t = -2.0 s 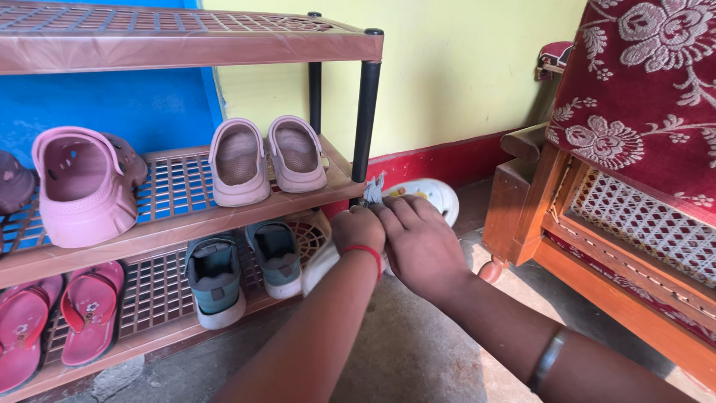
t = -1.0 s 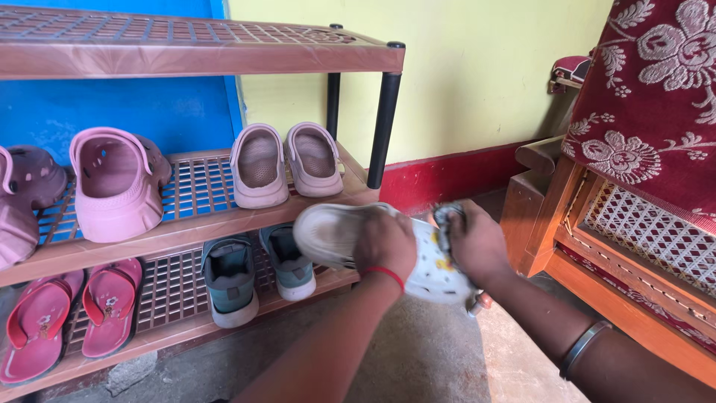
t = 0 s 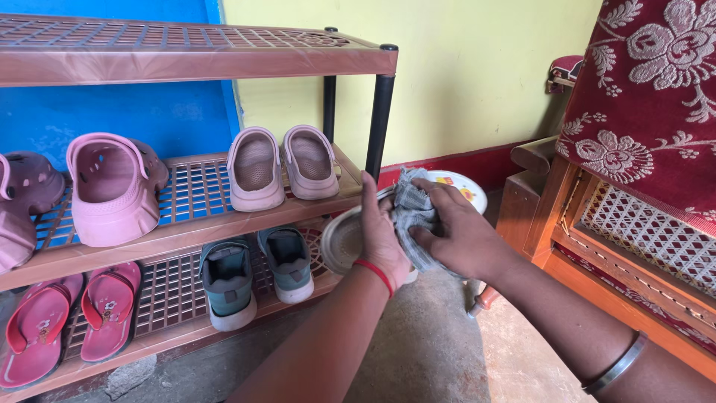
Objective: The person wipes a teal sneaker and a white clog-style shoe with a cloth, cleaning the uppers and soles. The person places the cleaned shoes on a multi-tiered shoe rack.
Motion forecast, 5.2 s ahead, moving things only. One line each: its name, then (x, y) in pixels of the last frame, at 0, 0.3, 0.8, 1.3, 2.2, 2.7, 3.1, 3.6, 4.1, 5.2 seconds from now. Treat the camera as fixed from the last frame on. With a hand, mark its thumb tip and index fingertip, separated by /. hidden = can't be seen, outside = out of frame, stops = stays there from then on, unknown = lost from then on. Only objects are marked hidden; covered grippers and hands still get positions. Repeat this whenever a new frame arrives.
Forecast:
white clog with cartoon charms: (431, 196) (411, 245) (413, 245) (413, 249) (413, 193) (413, 183) (410, 180) (417, 186) (417, 181) (404, 280)
gray striped cloth: (414, 213) (439, 205) (431, 211) (414, 206) (433, 233) (423, 249) (431, 202) (409, 219) (412, 209) (458, 272)
left hand: (362, 176)/(419, 182) (445, 215)/(436, 220) (395, 224)/(385, 226) (394, 220)/(390, 225) (405, 206)/(392, 208) (406, 215)/(394, 209) (399, 208)/(389, 215) (395, 212)/(385, 217) (393, 197)/(382, 203) (391, 233)/(373, 238)
right hand: (415, 230)/(419, 182) (447, 225)/(445, 187) (447, 228)/(438, 188) (433, 214)/(427, 185) (429, 225)/(434, 227) (424, 225)/(454, 203) (419, 208)/(439, 176) (415, 217)/(403, 184) (426, 240)/(404, 204) (434, 283)/(421, 257)

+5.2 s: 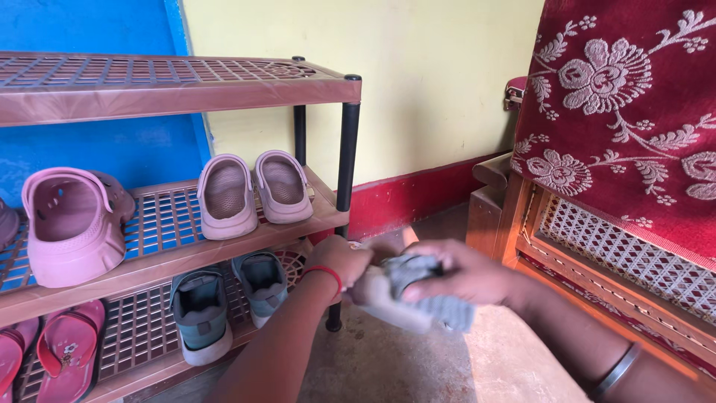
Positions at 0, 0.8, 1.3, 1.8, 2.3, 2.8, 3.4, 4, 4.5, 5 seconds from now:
white clog with cartoon charms: (383, 297) (412, 284) (425, 278) (414, 278) (384, 259) (408, 247) (392, 277) (377, 289) (394, 318) (382, 309)
gray striped cloth: (431, 287) (430, 234) (459, 191) (446, 267) (447, 284) (466, 263) (436, 197) (392, 250) (397, 219) (400, 261)
left hand: (368, 251)/(350, 256) (401, 225)/(390, 253) (384, 202)/(390, 247) (343, 213)/(361, 233) (311, 214)/(334, 217) (353, 210)/(361, 208) (368, 211)/(369, 235) (363, 209)/(363, 232) (394, 235)/(389, 250) (389, 240)/(384, 258)
right hand: (408, 299)/(396, 273) (427, 233)/(416, 228) (481, 191)/(445, 200) (432, 231)/(419, 237) (426, 276)/(413, 288) (435, 252)/(419, 263) (436, 181)/(445, 177) (385, 239)/(383, 213) (403, 234)/(402, 216) (400, 275)/(398, 244)

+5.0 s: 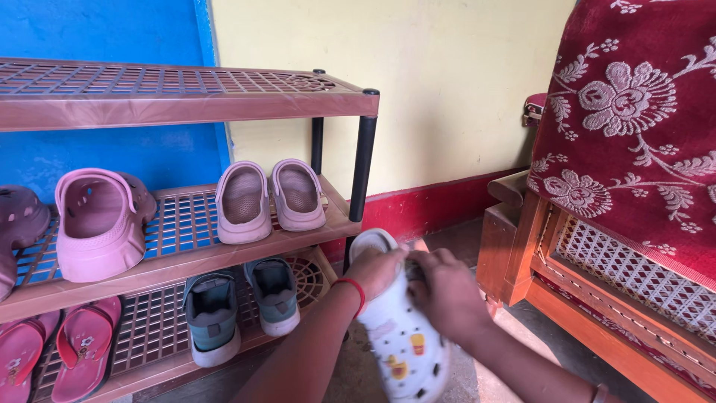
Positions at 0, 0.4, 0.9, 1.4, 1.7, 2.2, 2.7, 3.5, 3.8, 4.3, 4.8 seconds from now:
white clog with cartoon charms: (394, 319) (416, 318) (406, 303) (342, 295) (391, 279) (390, 276) (372, 265) (287, 214) (212, 133) (82, 39) (78, 62)
gray striped cloth: (415, 272) (430, 269) (427, 263) (400, 254) (430, 270) (428, 261) (420, 244) (327, 263) (272, 204) (160, 95) (164, 88)
left hand: (405, 251)/(398, 268) (412, 278)/(414, 276) (404, 258)/(375, 249) (363, 249)/(343, 245) (386, 244)/(368, 232) (368, 235)/(346, 232) (337, 237)/(322, 245) (250, 199)/(241, 202) (184, 135)/(167, 136) outside (84, 107)/(54, 44)
right hand: (415, 287)/(414, 255) (425, 278)/(432, 257) (429, 264)/(428, 242) (400, 294)/(389, 258) (429, 250)/(428, 230) (433, 257)/(437, 234) (429, 239)/(434, 217) (302, 268)/(318, 253) (235, 204)/(258, 174) (112, 23)/(155, 34) (128, 31)/(157, 41)

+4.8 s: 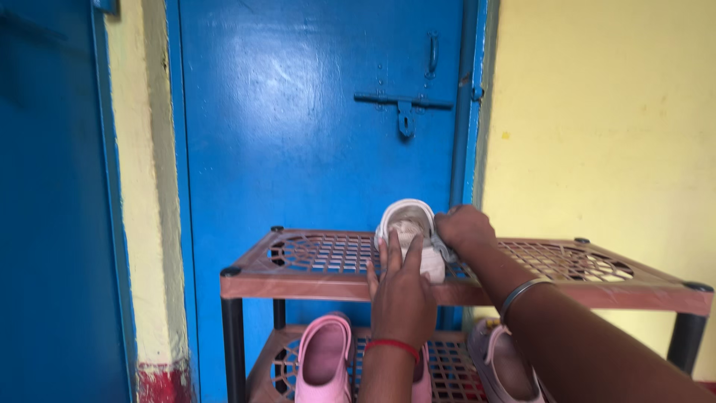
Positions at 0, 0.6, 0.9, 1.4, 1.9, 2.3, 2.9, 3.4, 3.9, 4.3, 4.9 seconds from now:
white clog with cartoon charms: (408, 237) (432, 250) (482, 279) stops
gray striped cloth: (447, 251) outside outside outside outside outside outside outside outside outside outside
left hand: (423, 276)/(413, 234) (447, 288)/(429, 235) (554, 311)/(543, 246) outside outside outside outside outside outside outside outside
right hand: (435, 214)/(445, 216) (687, 328)/(696, 315) outside outside outside outside outside outside outside outside outside

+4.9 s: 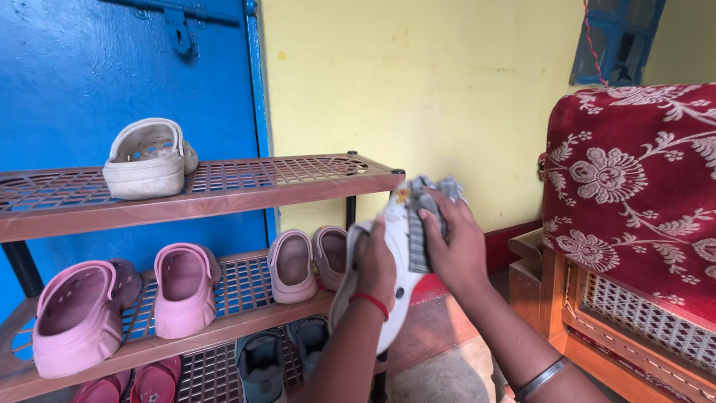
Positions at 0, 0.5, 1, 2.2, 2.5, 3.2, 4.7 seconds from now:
white clog with cartoon charms: (392, 266) (390, 250) (386, 257) (358, 271) (364, 270) (358, 287) (385, 243)
gray striped cloth: (427, 218) (438, 207) (405, 200) (408, 210) (417, 218) (393, 216) (413, 207)
left hand: (379, 220)/(400, 216) (398, 217)/(398, 232) (359, 217)/(372, 221) (383, 206)/(388, 227) (405, 216)/(405, 243) (375, 226)/(376, 230) (364, 214)/(373, 230)
right hand: (422, 214)/(425, 189) (437, 198)/(445, 181) (405, 210)/(405, 188) (407, 217)/(408, 206) (420, 220)/(419, 211) (395, 244)/(400, 227) (409, 217)/(419, 199)

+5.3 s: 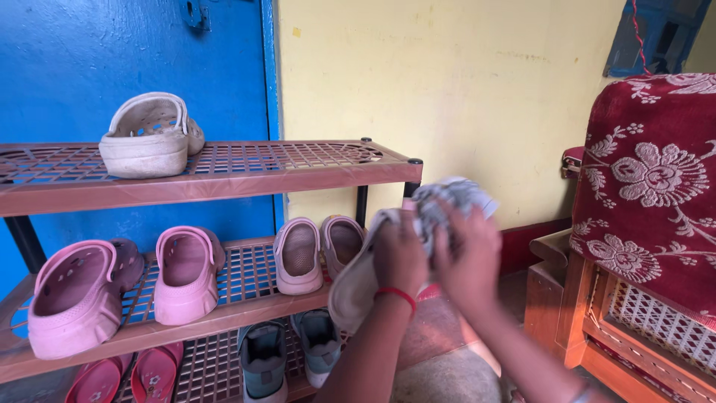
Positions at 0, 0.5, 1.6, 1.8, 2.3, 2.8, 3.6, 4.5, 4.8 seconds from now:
white clog with cartoon charms: (375, 263) (397, 288) (469, 296) (449, 303) (396, 306) (407, 319) (413, 331) (435, 267) (415, 264)
gray striped cloth: (450, 207) (413, 238) (415, 247) (438, 233) (408, 258) (425, 273) (428, 288) (494, 229) (483, 230)
left hand: (411, 205)/(412, 227) (360, 210)/(408, 222) (376, 225)/(423, 246) (448, 246)/(426, 279) (382, 229)/(372, 258) (402, 241)/(385, 265) (413, 262)/(401, 277) (428, 255)/(419, 238) (420, 247)/(393, 234)
right hand: (442, 232)/(439, 205) (415, 257)/(411, 235) (407, 273)/(406, 249) (440, 229)/(437, 232) (415, 266)/(400, 259) (429, 276)/(420, 276) (429, 279)/(419, 282) (498, 232)/(490, 227) (475, 247)/(481, 230)

